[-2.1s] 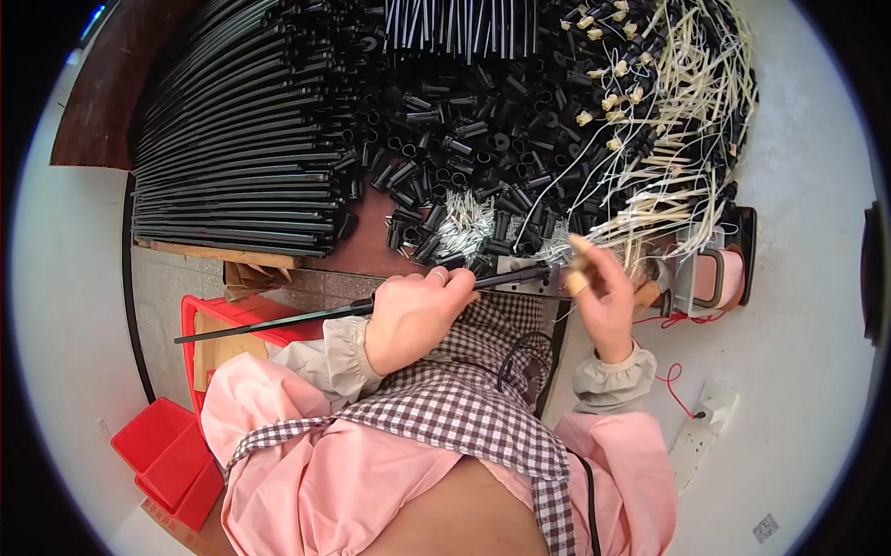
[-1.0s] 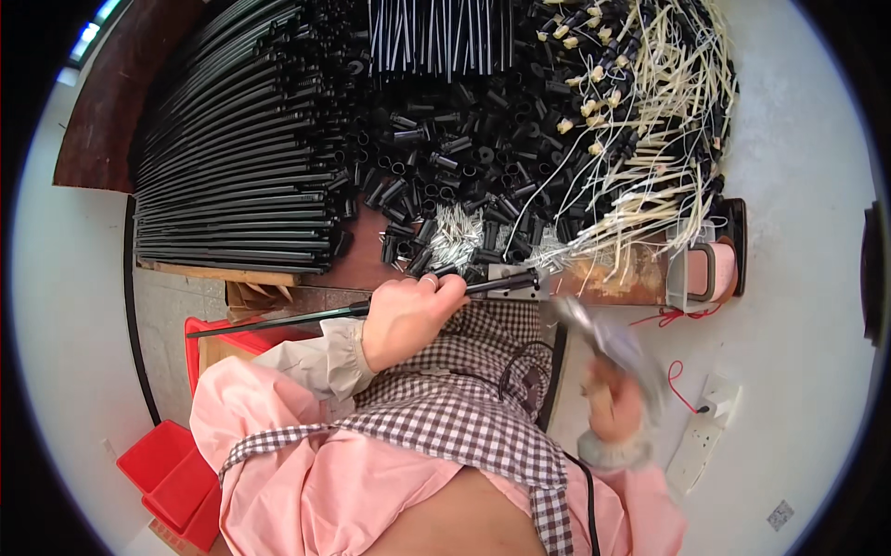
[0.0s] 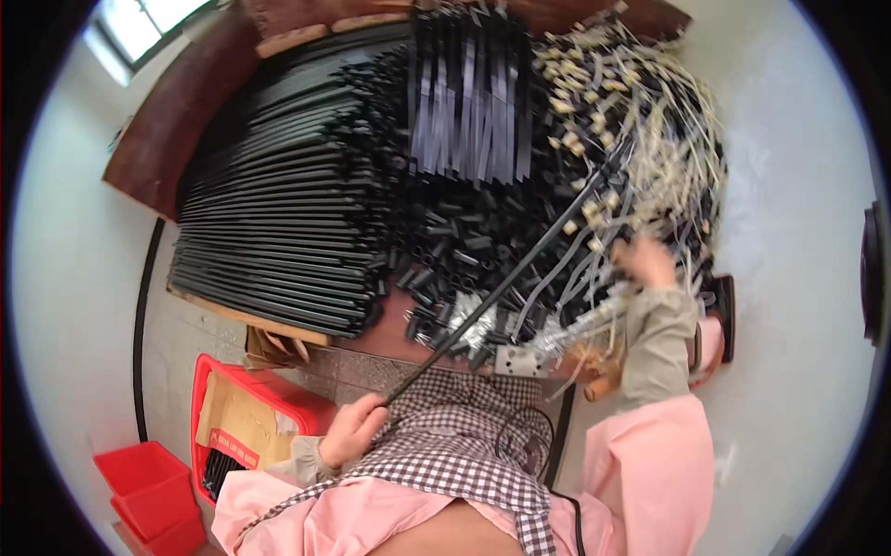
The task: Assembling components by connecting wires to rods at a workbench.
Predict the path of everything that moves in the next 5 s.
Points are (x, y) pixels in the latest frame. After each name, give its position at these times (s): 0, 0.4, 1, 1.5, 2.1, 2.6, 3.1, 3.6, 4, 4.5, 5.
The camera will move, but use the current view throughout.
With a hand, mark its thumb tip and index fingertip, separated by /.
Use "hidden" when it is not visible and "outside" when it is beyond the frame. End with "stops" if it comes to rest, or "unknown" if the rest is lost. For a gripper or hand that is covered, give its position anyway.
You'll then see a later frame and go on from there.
black rod with end cap: (504, 285) (440, 94) hidden hidden hidden hidden hidden hidden hidden hidden hidden
cream wire assembly with black fitting: hidden hidden (593, 227) (396, 348) (447, 392) (459, 438) (480, 398) (570, 360) (659, 386) (663, 360) (509, 378)
long black rod: hidden hidden hidden hidden hidden hidden hidden (398, 333) (405, 352) (392, 357) (462, 382)
left hand: (387, 415)/(381, 402) (428, 201)/(426, 205) (538, 227)/(550, 224) (428, 384)/(439, 362) (445, 383)/(455, 364) (481, 461)/(483, 436) (314, 277)/(317, 258) (373, 335)/(393, 308) (392, 364)/(410, 318) (390, 381)/(399, 319) (459, 408)/(473, 350)
right hand: (622, 236)/(641, 236) (617, 238)/(632, 234) (563, 306)/(575, 264) (652, 297)/(632, 314) (479, 369)/(496, 375) (478, 425)/(484, 413) (525, 413)/(533, 386) (668, 377)/(659, 348) (732, 399)/(724, 377) (729, 376)/(719, 354) (527, 379)/(527, 362)

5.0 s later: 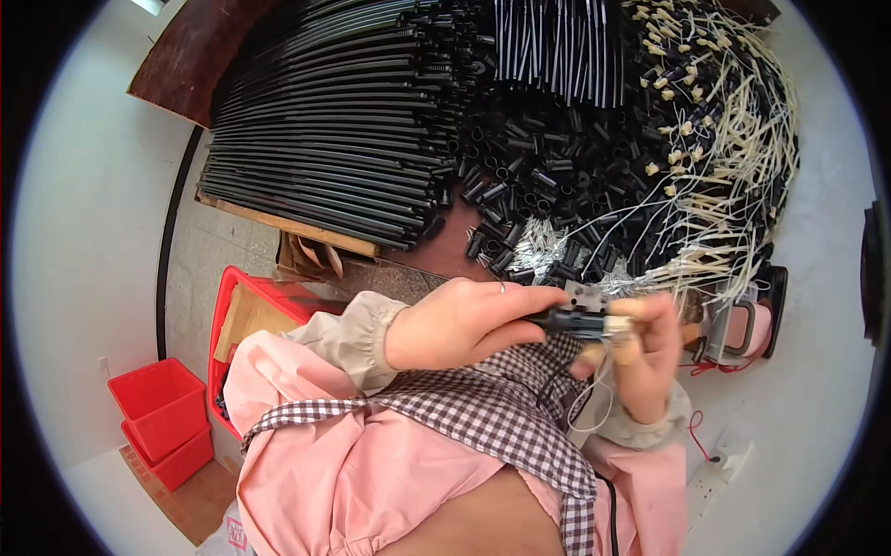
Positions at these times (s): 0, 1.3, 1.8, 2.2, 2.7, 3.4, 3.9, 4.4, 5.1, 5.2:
cream wire assembly with black fitting: (596, 325) (568, 314) (555, 362) (536, 332) hidden hidden hidden hidden hidden hidden
long black rod: (543, 320) (499, 329) (518, 362) (507, 331) (430, 306) (435, 306) (425, 301) (423, 301) (434, 307) (436, 300)
black plastic end cap: hidden (603, 268) (620, 361) (570, 333) (589, 303) stops
left hand: (532, 349)/(564, 285) (500, 344)/(494, 332) (511, 372)/(494, 357) (509, 343)/(490, 334) (526, 315)/(513, 306) (528, 316)/(515, 306) stops
right hand: (617, 331)/(618, 311) (596, 271)/(608, 264) (584, 357)/(599, 342) (625, 318)/(632, 317) (630, 315)/(636, 308) (615, 300)/(614, 297) (606, 302)/(607, 296) (605, 301)/(603, 295) (666, 359)/(701, 338) (660, 363)/(701, 350)

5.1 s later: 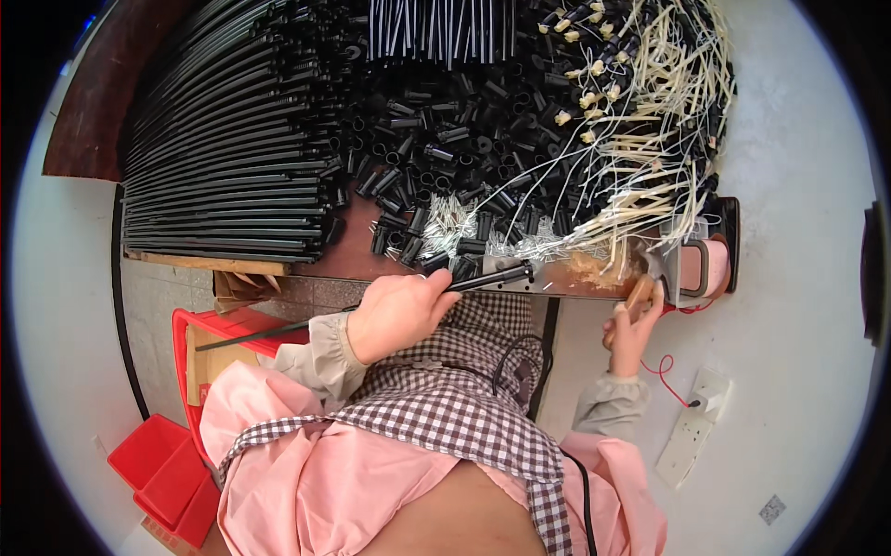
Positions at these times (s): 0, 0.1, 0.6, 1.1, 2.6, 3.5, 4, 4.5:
wooden-handled hammer: (640, 292) (638, 299) (612, 301) (618, 312) stops
long black rod: (355, 313) (355, 306) (344, 293) (501, 353) hidden hidden hidden hidden
black plastic end cap: (517, 272) (520, 274) (520, 271) (558, 335) hidden hidden hidden hidden
cream wire assembly with black fitting: hidden hidden hidden hidden (390, 273) (444, 332) (428, 397) (640, 293)
left hand: (455, 299)/(435, 294) (458, 297)/(438, 290) (457, 287)/(435, 279) (479, 342)/(503, 305) (412, 299)/(415, 288) (432, 318)/(435, 313) (378, 323)/(387, 275) (289, 199)/(287, 166)
right hand: (620, 312)/(653, 285) (613, 318)/(655, 298) (592, 337)/(607, 303) (493, 388)/(469, 332) (677, 215)/(667, 256) (470, 307)/(488, 310) (473, 402)/(452, 394) (723, 339)/(696, 313)

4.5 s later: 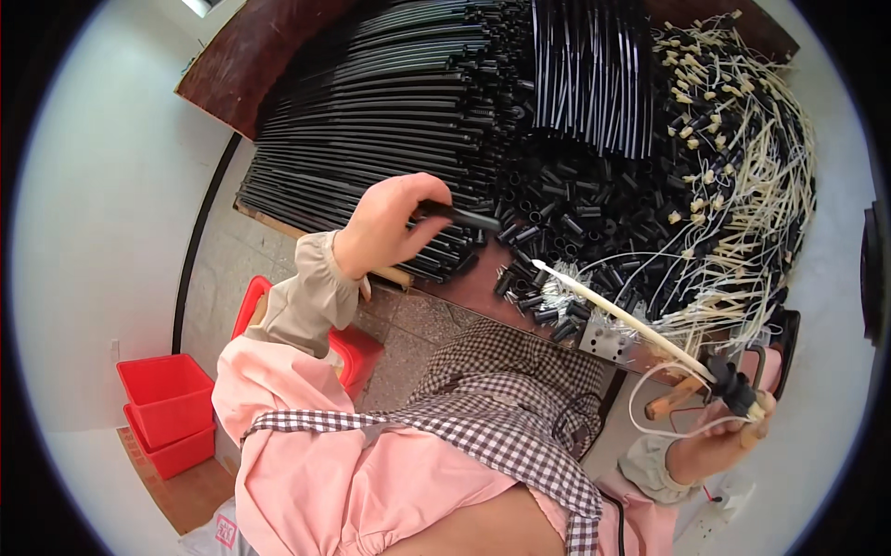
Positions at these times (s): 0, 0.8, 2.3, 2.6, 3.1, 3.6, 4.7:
cream wire assembly with black fitting: (703, 373) (688, 384) (587, 364) (552, 388) (554, 369) (531, 319) (567, 323)
long black rod: (448, 213) (376, 286) (445, 341) (526, 384) (514, 371) (473, 343) (516, 337)
left hand: (444, 222)/(455, 194) (511, 347)/(556, 304) (546, 372)/(579, 342) (531, 414)/(547, 405) (536, 367)/(547, 340) (471, 356)/(468, 346) (515, 346)/(523, 336)
right hand: (760, 417)/(744, 396) (765, 426)/(745, 401) (590, 370)/(596, 361) (559, 396)/(570, 379) (576, 368)/(587, 347) (551, 253)/(553, 239) (528, 386)/(523, 370)

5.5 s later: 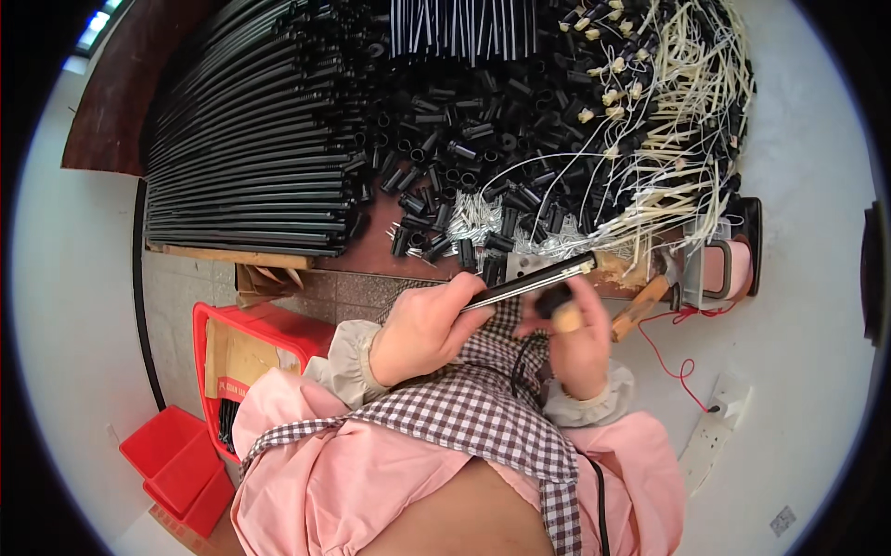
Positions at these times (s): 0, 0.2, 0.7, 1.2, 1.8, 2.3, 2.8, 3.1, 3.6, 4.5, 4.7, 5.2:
wooden-handled hammer: (645, 302) (645, 302) (645, 302) (645, 302) (645, 302) (645, 302) (645, 302) (643, 296) (651, 403) (647, 307) stops
cream wire assembly with black fitting: (571, 267) (556, 306) (507, 330) hidden hidden hidden hidden hidden hidden hidden hidden hidden
long black rod: (480, 299) (479, 322) (478, 337) (364, 316) (381, 309) (370, 307) (372, 319) (376, 332) (367, 312) (543, 209) (518, 162) outside
black plastic end cap: (553, 299) (598, 300) (542, 323) (525, 274) (540, 270) (539, 268) (526, 275) (538, 268) (539, 270) (655, 128) (601, 41) hidden
left hand: (481, 314)/(477, 293) (480, 336)/(465, 323) (479, 362)/(461, 352) (462, 300)/(443, 294) (478, 295)/(460, 291) (481, 291)/(464, 287) (486, 297)/(463, 297) (479, 295)/(460, 294) (475, 291)/(454, 288) (386, 342)/(381, 345) (403, 345)/(404, 361) (406, 20)/(386, 8)
right hand: (562, 299)/(534, 283) (621, 274)/(574, 283) (547, 309)/(543, 307) (591, 251)/(596, 249) (593, 253)/(589, 252) (570, 267)/(567, 261) (552, 278)/(546, 267) (630, 297)/(665, 257) (610, 364)/(616, 332) (725, 142)/(705, 126) (679, 167)/(686, 173) (575, 278)/(586, 270)

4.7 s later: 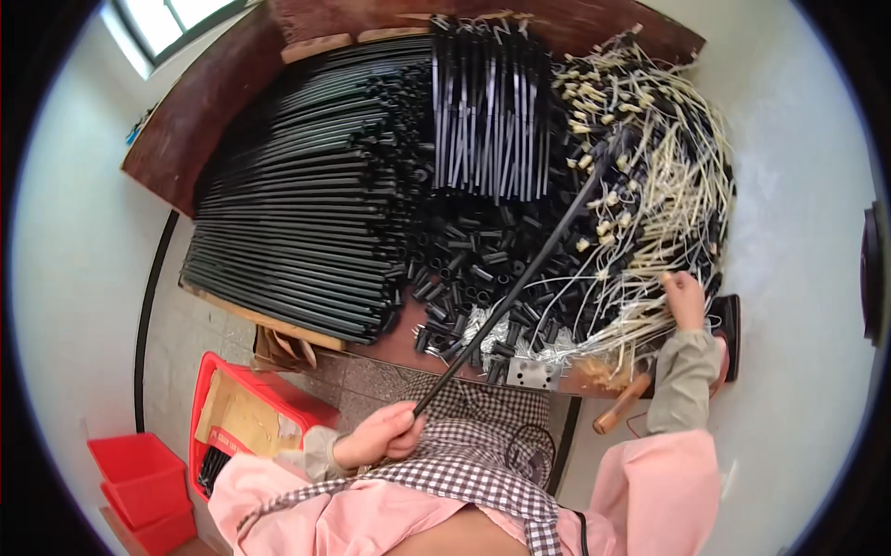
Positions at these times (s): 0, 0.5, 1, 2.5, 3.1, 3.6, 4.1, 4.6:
long black rod: (522, 282) (433, 97) hidden hidden hidden hidden hidden hidden
cream wire assembly with black fitting: hidden (608, 283) (484, 404) (478, 398) (609, 363) (601, 397) (504, 395) (479, 369)
long black rod: hidden hidden hidden (374, 303) (404, 308) (466, 372) (464, 406) (432, 400)
left hand: (415, 419)/(413, 432) (446, 151)/(431, 136) (485, 413)/(500, 401) (393, 319)/(391, 287) (388, 313)/(403, 288) (430, 376)/(462, 347) (486, 413)/(498, 381) (429, 414)/(426, 406)
right hand: (664, 277)/(671, 282) (560, 374)/(569, 367) (623, 335)/(585, 365) (507, 436)/(512, 401) (699, 397)/(682, 365) (673, 413)/(668, 386) (503, 391)/(500, 374) (492, 330)/(493, 315)

